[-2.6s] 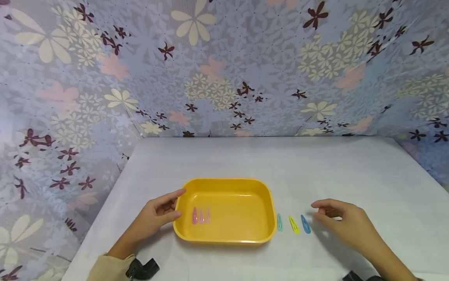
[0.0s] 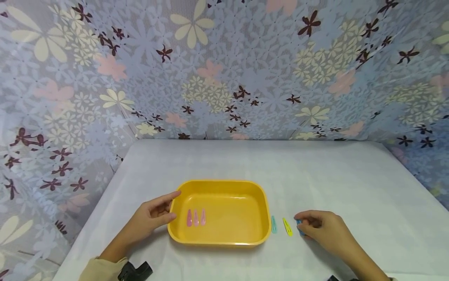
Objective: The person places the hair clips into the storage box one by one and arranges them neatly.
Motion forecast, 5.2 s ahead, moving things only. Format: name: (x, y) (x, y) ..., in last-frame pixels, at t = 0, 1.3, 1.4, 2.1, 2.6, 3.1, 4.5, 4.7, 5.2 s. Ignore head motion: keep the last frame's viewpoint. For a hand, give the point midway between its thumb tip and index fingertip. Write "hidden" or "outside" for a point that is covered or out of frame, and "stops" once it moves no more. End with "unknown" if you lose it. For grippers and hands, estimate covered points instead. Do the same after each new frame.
blue hair clip: (300, 226) (300, 226) (300, 226) (299, 224) (299, 219) (290, 213) (230, 207) (222, 210) (213, 215)
right hand: (300, 223) (300, 221) (300, 221) (300, 218) (299, 213) (290, 206) (232, 202) (225, 206) (215, 211)

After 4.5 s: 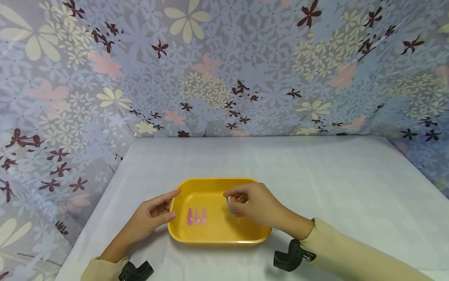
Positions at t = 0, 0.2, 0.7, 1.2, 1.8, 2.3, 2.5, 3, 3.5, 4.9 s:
blue hair clip: (230, 205) (222, 208) (214, 214) stops
right hand: (232, 200) (225, 204) (216, 209) (216, 211) (217, 212) (250, 176) (280, 180) (297, 213) (294, 219) (292, 222)

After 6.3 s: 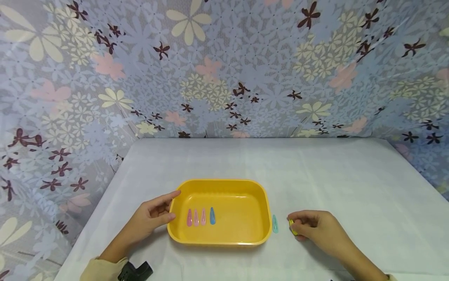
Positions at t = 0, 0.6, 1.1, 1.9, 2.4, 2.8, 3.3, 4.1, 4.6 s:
yellow hair clip: (293, 226) (295, 216) (289, 208) (260, 202) (234, 203) (226, 206) (223, 214) stops
right hand: (293, 220) (296, 209) (291, 200) (263, 196) (238, 197) (230, 201) (226, 210) (226, 214) (228, 194)

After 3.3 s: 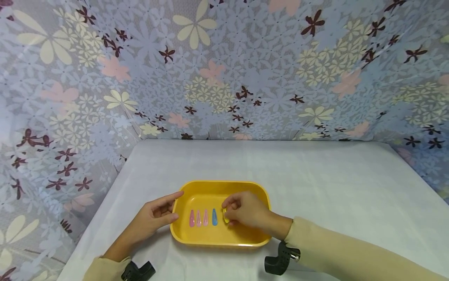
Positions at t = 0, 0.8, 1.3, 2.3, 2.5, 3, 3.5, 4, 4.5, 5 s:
right hand: (228, 212) (228, 216) (230, 197) (291, 212) (287, 219) (286, 221) (284, 220) stops

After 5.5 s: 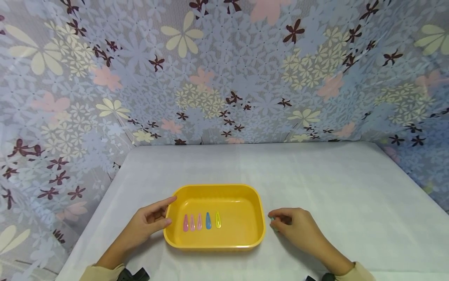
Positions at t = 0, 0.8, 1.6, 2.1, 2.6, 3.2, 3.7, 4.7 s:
teal hair clip: (273, 222) (274, 222) (274, 207) (264, 204) (240, 205) (230, 213) (224, 219) (227, 222)
right hand: (274, 219) (275, 215) (277, 198) (267, 195) (243, 199) (231, 207) (226, 212) (228, 219)

